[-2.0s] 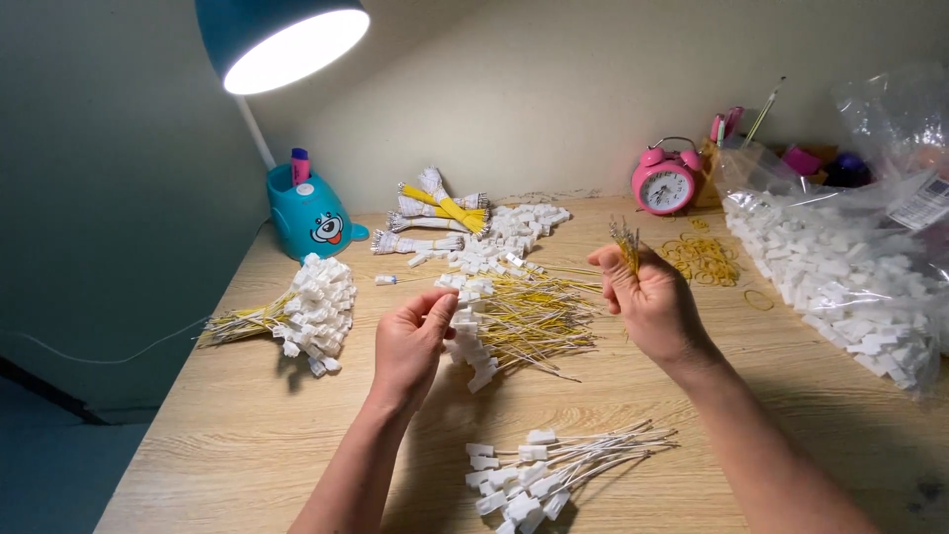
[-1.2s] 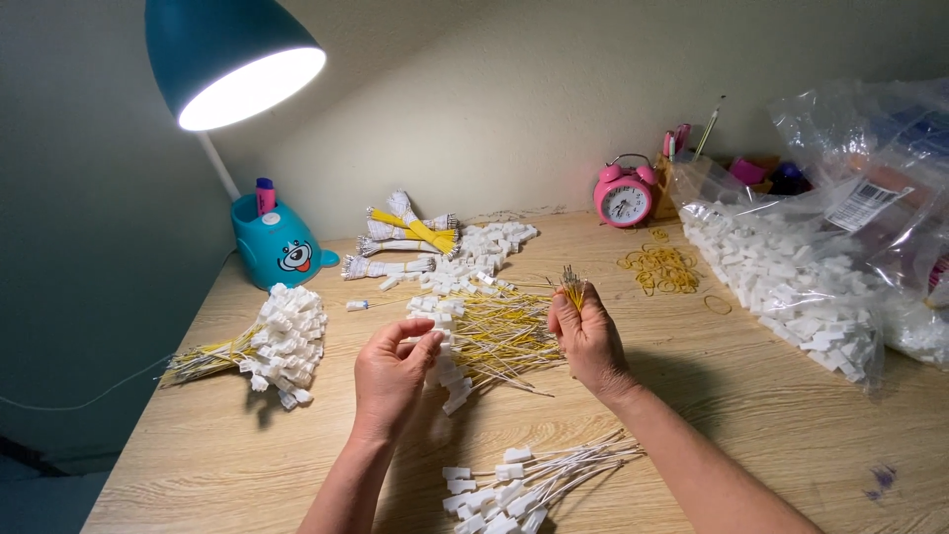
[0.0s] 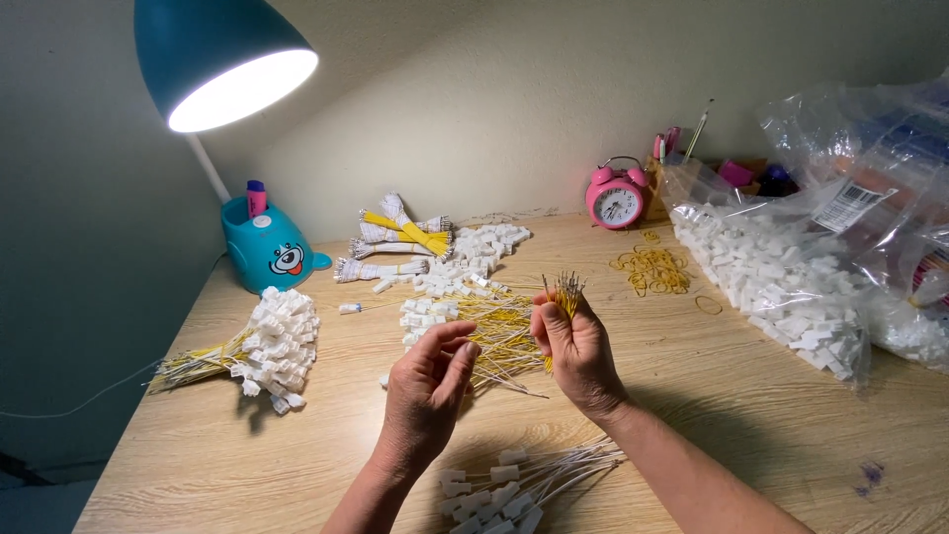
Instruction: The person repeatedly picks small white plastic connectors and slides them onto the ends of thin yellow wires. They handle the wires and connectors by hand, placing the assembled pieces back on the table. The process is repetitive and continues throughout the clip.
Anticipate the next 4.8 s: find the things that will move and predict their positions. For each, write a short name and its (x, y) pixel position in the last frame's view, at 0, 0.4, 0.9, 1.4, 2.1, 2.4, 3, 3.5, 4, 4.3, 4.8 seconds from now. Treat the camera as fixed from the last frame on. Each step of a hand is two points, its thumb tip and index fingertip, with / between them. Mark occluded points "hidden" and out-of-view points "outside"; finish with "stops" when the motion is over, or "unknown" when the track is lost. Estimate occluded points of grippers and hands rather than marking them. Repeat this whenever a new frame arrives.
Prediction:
bundle of yellow wires: (565, 301) (568, 306) (498, 343) (502, 340) (498, 338) (506, 336) (515, 343) (532, 337) (538, 341) (536, 342) (510, 336)
white connector with wire: hidden hidden hidden hidden hidden hidden hidden hidden (515, 456) (506, 449) (451, 367)
left hand: (474, 351)/(478, 332) (472, 353)/(480, 338) (477, 348)/(478, 348) (467, 344)/(471, 342) (460, 342)/(469, 341) (465, 351)/(472, 354) (464, 367)/(468, 362) (475, 393)/(477, 382) (512, 456)/(512, 441) (509, 460)/(509, 442) (447, 371)/(448, 350)
right hand: (545, 306)/(532, 309) (553, 312)/(538, 316) (489, 361)/(488, 378) (493, 355)/(493, 367) (490, 354)/(479, 355) (492, 351)/(500, 368) (500, 350)/(499, 371) (501, 342)/(509, 352) (518, 356)/(516, 358) (515, 360)/(514, 359) (494, 362)/(498, 367)

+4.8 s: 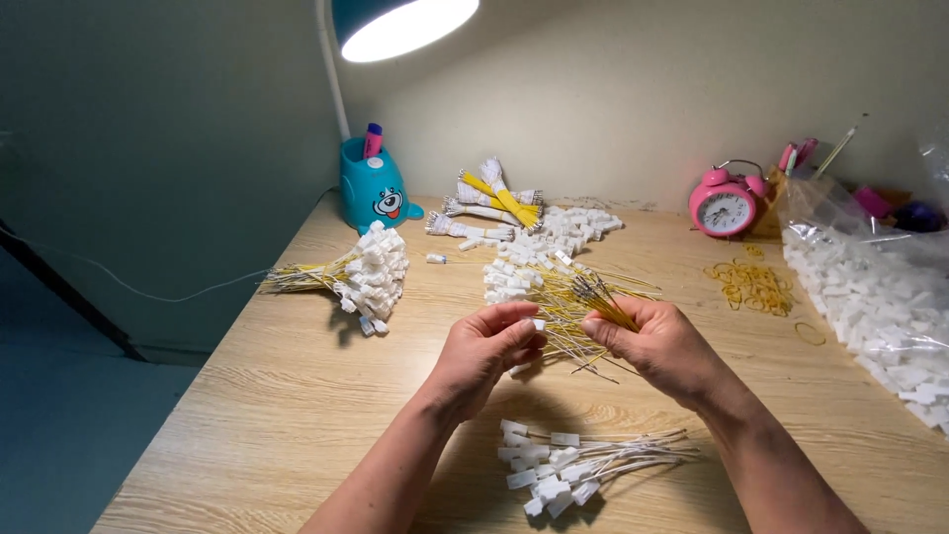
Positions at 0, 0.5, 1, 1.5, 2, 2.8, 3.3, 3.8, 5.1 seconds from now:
bundle of yellow wires: (605, 304) (594, 313) (597, 314) (594, 313) (599, 311) (587, 316) (587, 320) (581, 319) (572, 327)
right hand: (584, 325)/(586, 332) (579, 331)/(580, 339) (580, 335)/(584, 337) (579, 334)/(581, 337) (585, 334)/(586, 337) (583, 337)/(585, 341) (573, 344)/(577, 348) (571, 341)/(575, 348) (563, 343)/(560, 332)

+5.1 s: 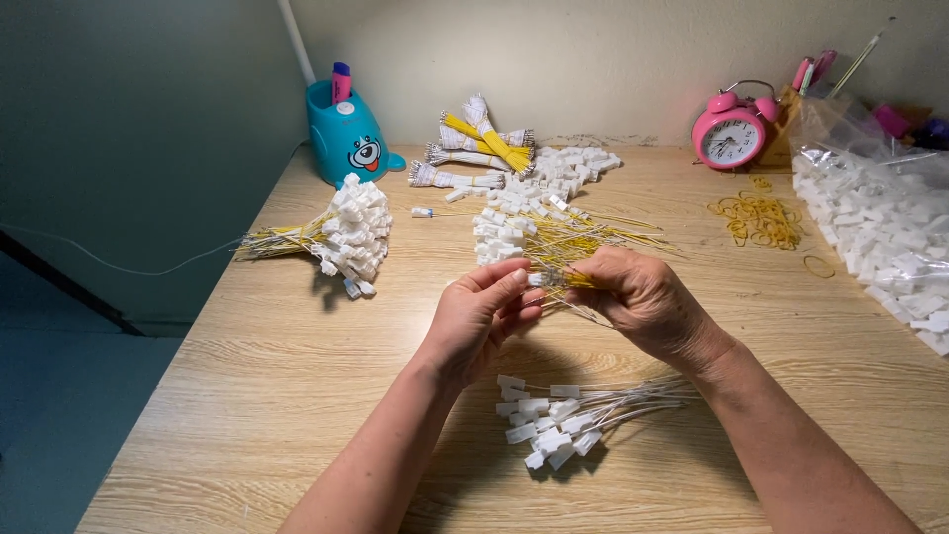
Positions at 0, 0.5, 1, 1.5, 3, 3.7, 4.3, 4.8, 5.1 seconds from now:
bundle of yellow wires: (571, 277) (673, 215) (674, 225) (673, 233) (612, 277) (600, 284) (600, 282) (720, 219) (784, 210)
white connector with wire: (534, 277) (515, 297) (532, 320) (552, 346) stops
white connector with wire: hidden hidden hidden (564, 392) (550, 300) (558, 305) (560, 302) (539, 291) (539, 300)
left hand: (522, 276)/(527, 265) (517, 277)/(514, 262) (572, 371)/(577, 355) (571, 398)/(572, 387) (544, 300)/(551, 286) (555, 305)/(557, 292) (557, 300)/(558, 288) (535, 295)/(535, 285) (533, 306)/(537, 298)
right hand: (562, 296)/(558, 283) (645, 230)/(634, 226) (648, 221)/(630, 233) (653, 228)/(641, 227) (594, 296)/(601, 303) (587, 306)/(599, 318) (582, 298)/(587, 309) (694, 210)/(676, 214) (759, 197)/(737, 211)

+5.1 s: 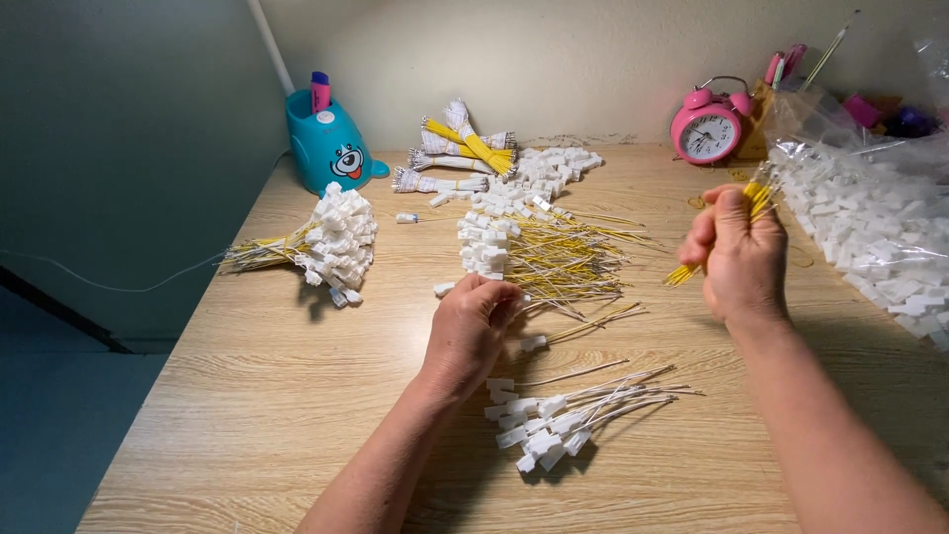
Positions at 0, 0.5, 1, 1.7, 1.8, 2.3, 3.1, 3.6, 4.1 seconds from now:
bundle of yellow wires: (753, 200) (710, 223) (671, 222) (629, 250) (626, 256) (599, 272) (616, 256) (599, 263) (600, 267)
white connector with wire: (522, 298) (524, 336) stops
white connector with wire: hidden hidden (506, 391) (523, 383) (526, 366) (545, 278) (532, 278) stops
left hand: (517, 305)/(520, 296) (513, 331)/(510, 322) (504, 390)/(507, 380) (518, 398)/(522, 387) (506, 374)/(515, 371) (548, 281)/(546, 274) (532, 281)/(537, 270) (526, 275)/(535, 263) (524, 273)/(533, 261)
right hand: (729, 188)/(709, 202) (692, 211)/(673, 220) (652, 211)/(637, 238) (592, 247)/(596, 264) (584, 256)/(590, 270) (564, 286)/(578, 300) (583, 267)/(588, 280) (581, 280)/(589, 289) (581, 284)/(589, 299)

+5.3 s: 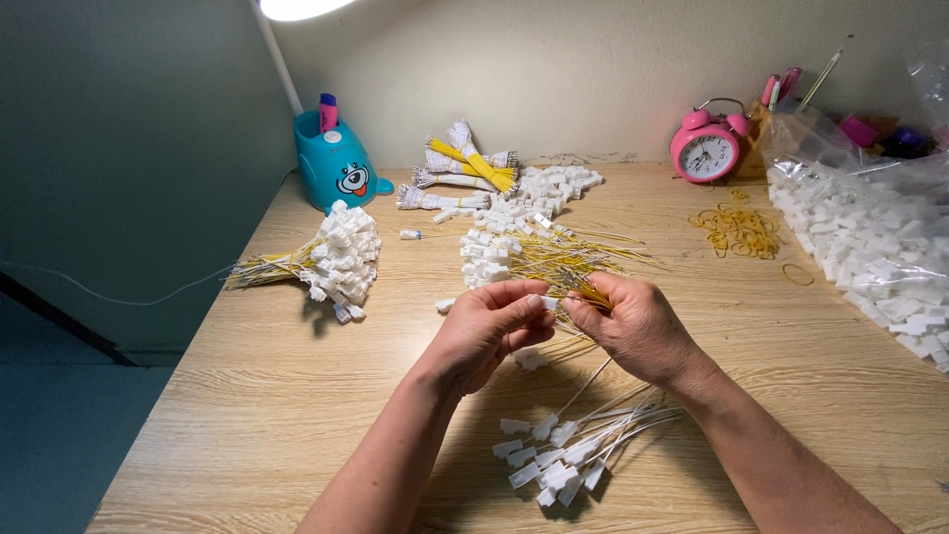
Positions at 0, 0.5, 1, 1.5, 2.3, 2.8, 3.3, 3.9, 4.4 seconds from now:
bundle of yellow wires: (590, 291) (590, 287) (682, 240) (731, 227) (625, 271) (607, 278) stops
white connector with wire: (546, 303) (542, 299) (548, 340) stops
white connector with wire: hidden hidden hidden (544, 421) (542, 283) (549, 298) stops
left hand: (539, 298)/(544, 286) (539, 296)/(540, 281) (523, 295)/(512, 261) (546, 439)/(545, 421) (539, 275)/(546, 267) (553, 288)/(557, 284) stops
right hand: (573, 307)/(581, 320) (566, 289)/(576, 316) (663, 233)/(648, 241) (714, 225)/(691, 227) (587, 284)/(592, 291) (579, 298)/(582, 303) (581, 287)/(584, 301) stops

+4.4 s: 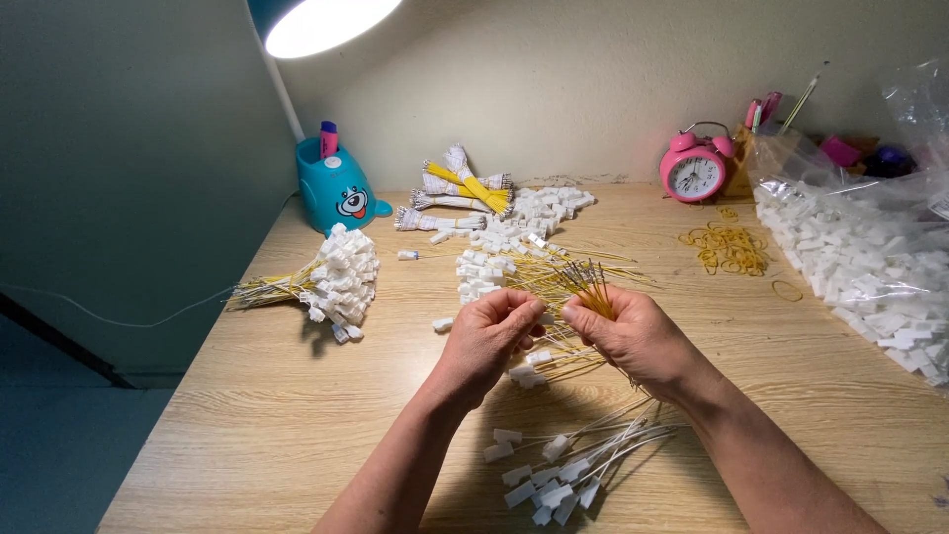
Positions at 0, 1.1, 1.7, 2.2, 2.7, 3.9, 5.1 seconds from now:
bundle of yellow wires: (595, 300) (600, 295) (587, 306) (583, 311) (672, 258) (684, 257) (614, 290)
white connector with wire: (544, 316) (537, 312) (548, 321) (547, 323) (501, 293) hidden hidden
white connector with wire: (507, 436) (507, 436) (507, 436) (507, 436) (507, 436) (523, 439) (532, 300)
left hand: (542, 306)/(546, 308) (528, 300)/(537, 301) (542, 309)/(546, 309) (543, 311)/(546, 309) (505, 290)/(506, 285) (513, 452)/(517, 436) (520, 279)/(538, 289)
right hand: (565, 307)/(572, 316) (580, 320)/(586, 321) (573, 321)/(587, 330) (571, 325)/(574, 330) (641, 246)/(622, 262) (663, 247)/(656, 256) (592, 307)/(588, 310)

